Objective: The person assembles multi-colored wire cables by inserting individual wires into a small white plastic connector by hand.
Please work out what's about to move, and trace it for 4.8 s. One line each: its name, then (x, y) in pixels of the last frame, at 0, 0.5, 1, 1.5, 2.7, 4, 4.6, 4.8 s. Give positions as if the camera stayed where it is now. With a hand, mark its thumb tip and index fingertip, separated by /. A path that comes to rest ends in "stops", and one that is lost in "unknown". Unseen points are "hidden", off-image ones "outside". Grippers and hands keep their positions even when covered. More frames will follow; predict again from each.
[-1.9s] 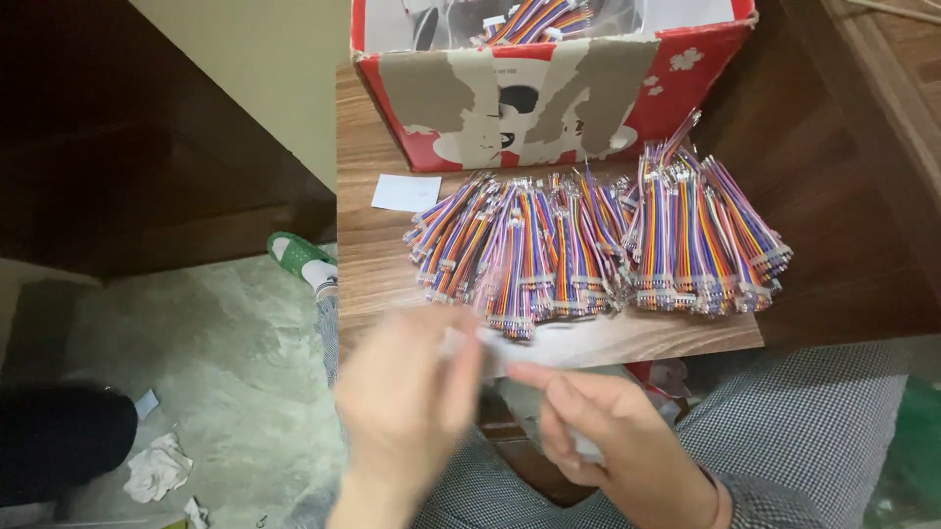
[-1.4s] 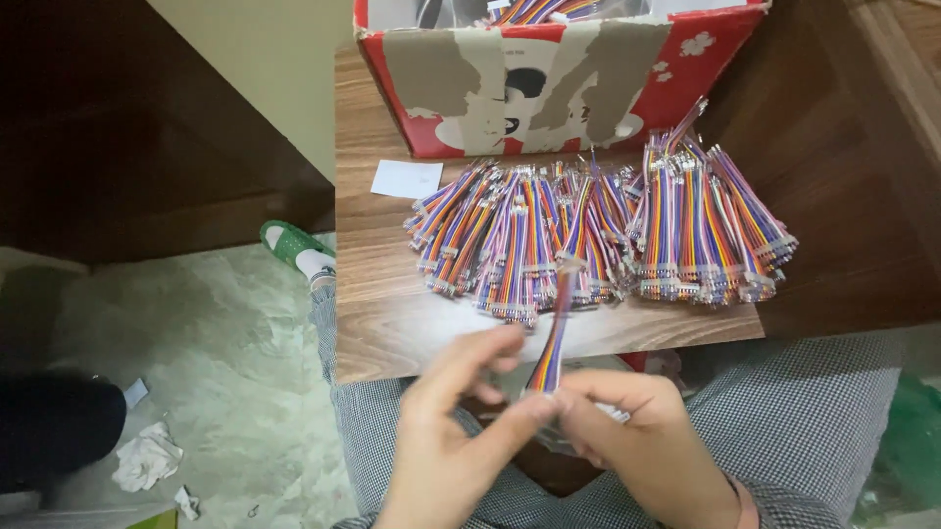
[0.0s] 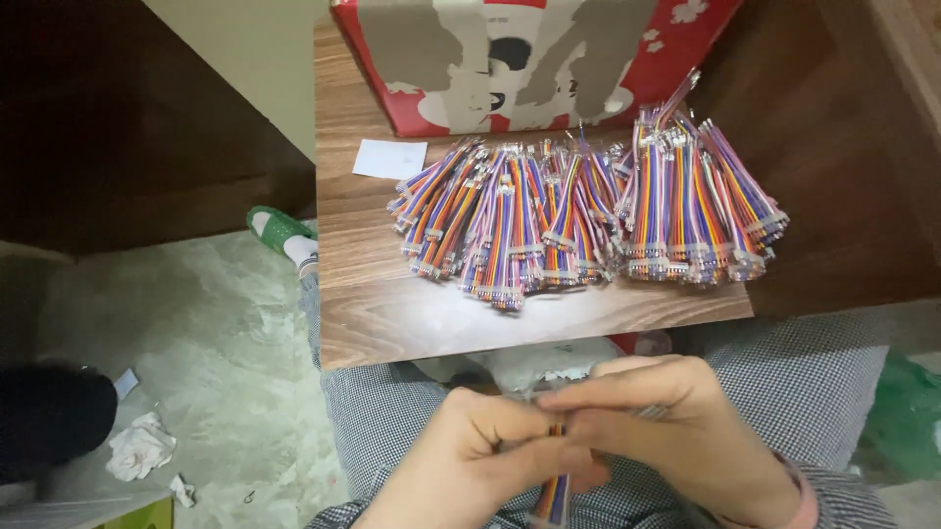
multi-colored ribbon cable: (556, 470) (559, 402) (565, 421) (569, 434) (570, 435) (568, 431) stops
handful of white plastic connectors: hidden (633, 434) (618, 422) (614, 444) (639, 421) (637, 417) stops
left hand: (577, 455)/(591, 474) (555, 423)/(569, 420) (557, 434)/(575, 444) (558, 447)/(575, 458) (560, 445)/(554, 467) stops
right hand: (576, 434)/(542, 403) (621, 344)/(563, 361) (608, 363)/(577, 378) (581, 411)/(570, 410) (598, 435)/(573, 420) (599, 428)/(575, 413) (590, 434)/(572, 418) (591, 429)/(570, 417)

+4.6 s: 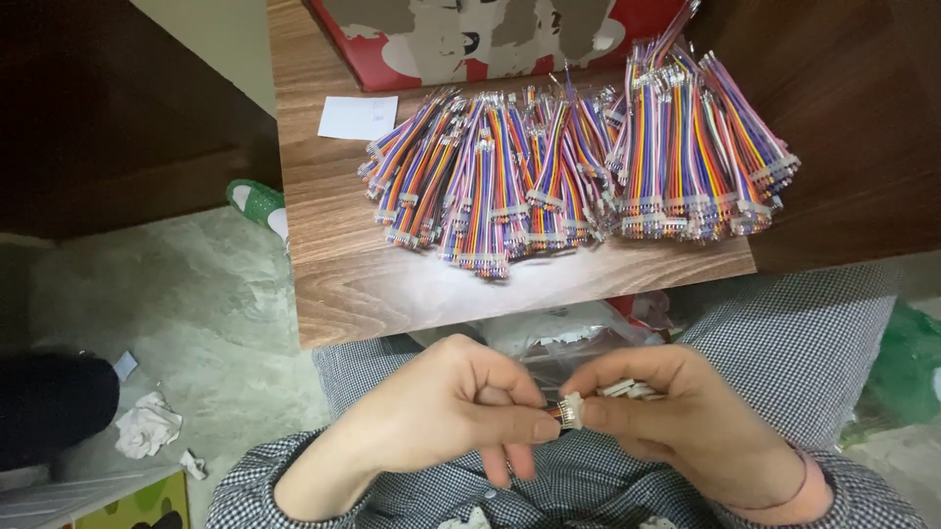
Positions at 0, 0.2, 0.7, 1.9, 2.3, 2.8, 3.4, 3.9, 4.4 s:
multi-colored ribbon cable: (557, 413) (557, 409) (556, 397) (547, 402) (544, 399) (544, 399) (552, 372) (548, 367) (423, 274)
handful of white plastic connectors: (629, 391) (629, 389) (627, 387) (617, 396) (609, 399) (611, 399) (628, 371) (616, 368) (619, 394)
left hand: (547, 430)/(542, 448) (550, 429)/(542, 448) (550, 419)/(540, 449) (531, 414)/(526, 432) (535, 412)/(519, 432) (534, 411)/(527, 443) (544, 396)/(539, 380) (545, 389)/(546, 368) (438, 297)/(421, 284)
right hand: (587, 410)/(567, 394) (588, 406)/(566, 393) (582, 406)/(565, 388) (575, 409)/(558, 396) (563, 410)/(550, 396) (566, 413)/(552, 397) (589, 379)/(573, 361) (579, 372)/(560, 354) (594, 335)/(555, 334)

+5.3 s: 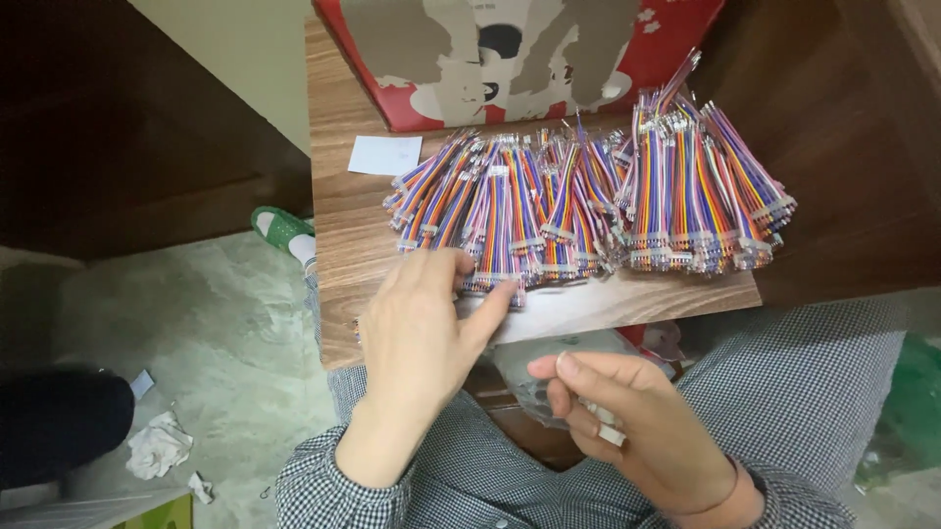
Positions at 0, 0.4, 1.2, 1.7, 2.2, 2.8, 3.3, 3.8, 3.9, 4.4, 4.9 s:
multi-colored ribbon cable: (496, 228) (492, 223) (484, 228) (563, 305) (526, 339) (524, 418) (548, 472) (545, 379) (551, 396) (562, 427) (570, 454)
handful of white plastic connectors: (606, 422) (604, 422) (602, 418) (608, 435) (610, 403) hidden hidden (628, 411) (629, 418) (613, 447) (650, 467)
left hand: (506, 286)/(461, 272) (504, 284)/(459, 264) (486, 271)/(461, 269) (554, 383)/(549, 359) (550, 384)/(572, 359) (526, 382)/(558, 367) (577, 444)/(586, 472) (536, 395)/(560, 394) (547, 411)/(569, 420) (555, 444)/(573, 446) (562, 473)/(582, 475)
right hand: (573, 360)/(533, 367) (569, 362)/(532, 368) (570, 358)/(533, 362) (571, 369)/(564, 410) (567, 407)/(545, 390) (593, 457)/(555, 425) (588, 400)/(559, 410) (629, 359)/(546, 332) (606, 379)/(543, 324) (576, 407)/(547, 399) (596, 446)/(570, 440)

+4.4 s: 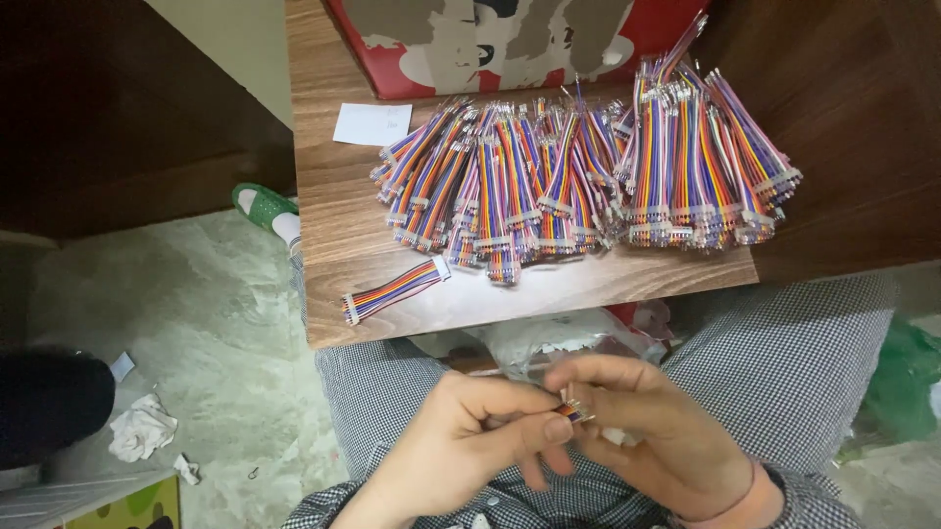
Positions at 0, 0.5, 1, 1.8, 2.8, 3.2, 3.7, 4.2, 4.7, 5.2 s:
multi-colored ribbon cable: (566, 411) (573, 439) (569, 417) (563, 400) (555, 390) (557, 397) (556, 388) (557, 383) (557, 367) (558, 365)
handful of white plastic connectors: (616, 432) (652, 452) (661, 439) (668, 435) (636, 385) (632, 385) (631, 389) (630, 390) (625, 374) (631, 415)
left hand: (557, 429)/(576, 431) (565, 459)/(586, 461) (557, 432)/(554, 455) (552, 416)/(546, 438) (551, 386)/(549, 405) (542, 393)/(539, 399) (543, 396)/(536, 432) (546, 400)/(539, 436) (550, 383)/(541, 396) (530, 393)/(554, 359)
right hand: (579, 391)/(548, 383) (598, 430)/(572, 424) (602, 416)/(573, 397) (601, 405)/(575, 380) (582, 396)/(564, 377) (579, 399)/(558, 377) (578, 399)/(559, 379) (578, 400)/(558, 376) (582, 373)/(565, 355) (585, 364)/(560, 352)

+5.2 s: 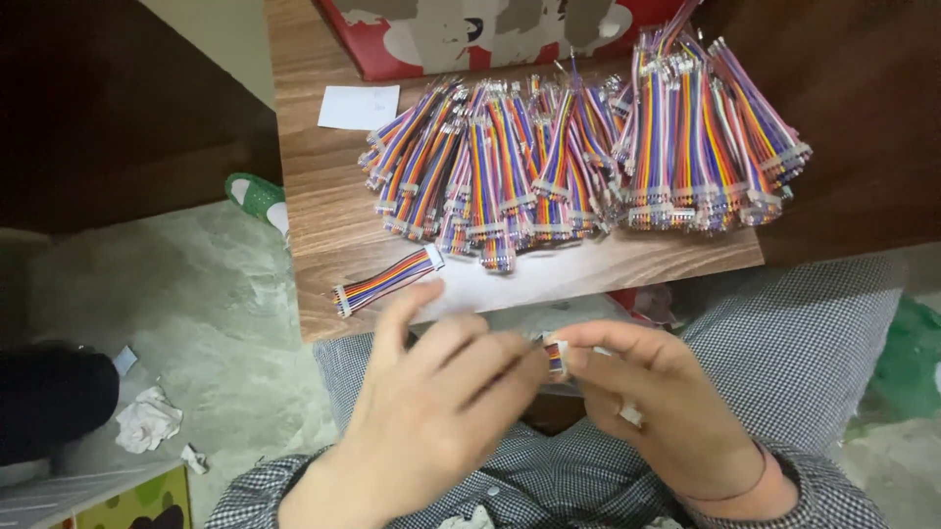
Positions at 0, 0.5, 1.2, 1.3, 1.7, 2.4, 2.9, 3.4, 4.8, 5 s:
handful of white plastic connectors: (628, 407) (637, 405) (638, 411) (645, 409) (646, 406) (647, 409) (641, 411) (642, 411) (625, 373) (617, 370)
left hand: (521, 390)/(545, 354) (530, 407)/(542, 397) (536, 399)/(548, 387) (534, 398)/(546, 387) (534, 379)/(542, 376) (537, 397)/(548, 378) (535, 396)/(547, 383) (528, 389)/(535, 372) (531, 388)/(518, 386) (525, 378)/(522, 381)
right hand: (580, 355)/(554, 344) (585, 352)/(558, 337) (582, 354)/(556, 349) (587, 352)/(558, 346) (593, 352)/(564, 341) (596, 350)/(569, 344) (587, 351)/(565, 348) (587, 356)/(570, 347) (573, 380)/(558, 354) (572, 374)/(559, 344)

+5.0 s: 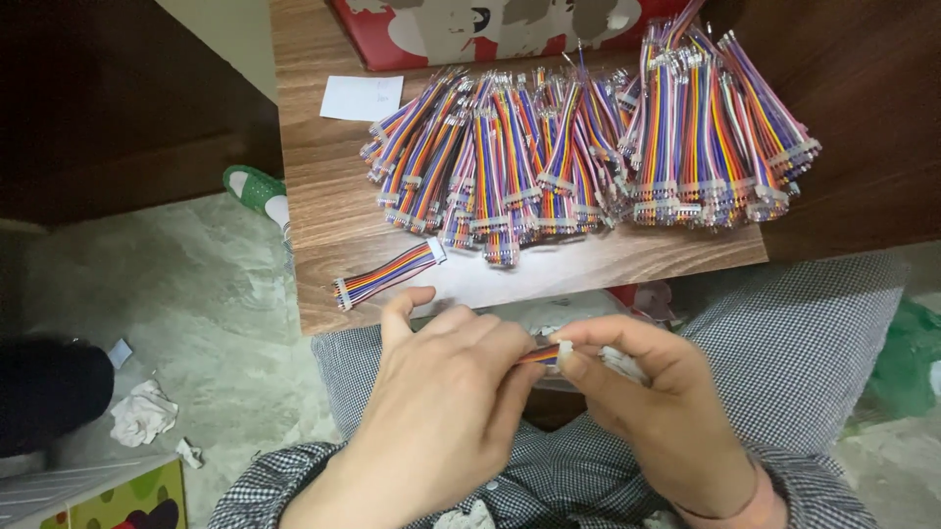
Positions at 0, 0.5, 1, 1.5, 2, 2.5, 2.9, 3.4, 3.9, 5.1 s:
multi-colored ribbon cable: (541, 356) (524, 344) (454, 261) (420, 271) (385, 281) stops
multi-colored ribbon cable: hidden hidden hidden (445, 158) (535, 295) (524, 376) (573, 347) (578, 388) (571, 390) (555, 402)
handful of white plastic connectors: (620, 364) (602, 353) (608, 370) (600, 367) (611, 363) (669, 365) (666, 337) (629, 376) (628, 412) (645, 380)
left hand: (529, 372)/(525, 375) (522, 357)/(510, 375) (470, 247)/(444, 235) (437, 191)/(423, 204) (552, 359)/(559, 332) (538, 336)/(569, 327) (579, 373)/(593, 377) (568, 405)/(584, 408) (560, 405)/(576, 411) (546, 423)/(535, 454)
right hand: (575, 369)/(562, 339) (566, 356)/(550, 327) (603, 301)/(551, 320) (578, 306)/(527, 293) (564, 366)/(529, 360) (605, 368)/(573, 352) (598, 331)/(578, 345) (611, 331)/(568, 307) (591, 371)/(552, 356) (590, 396)/(569, 379)

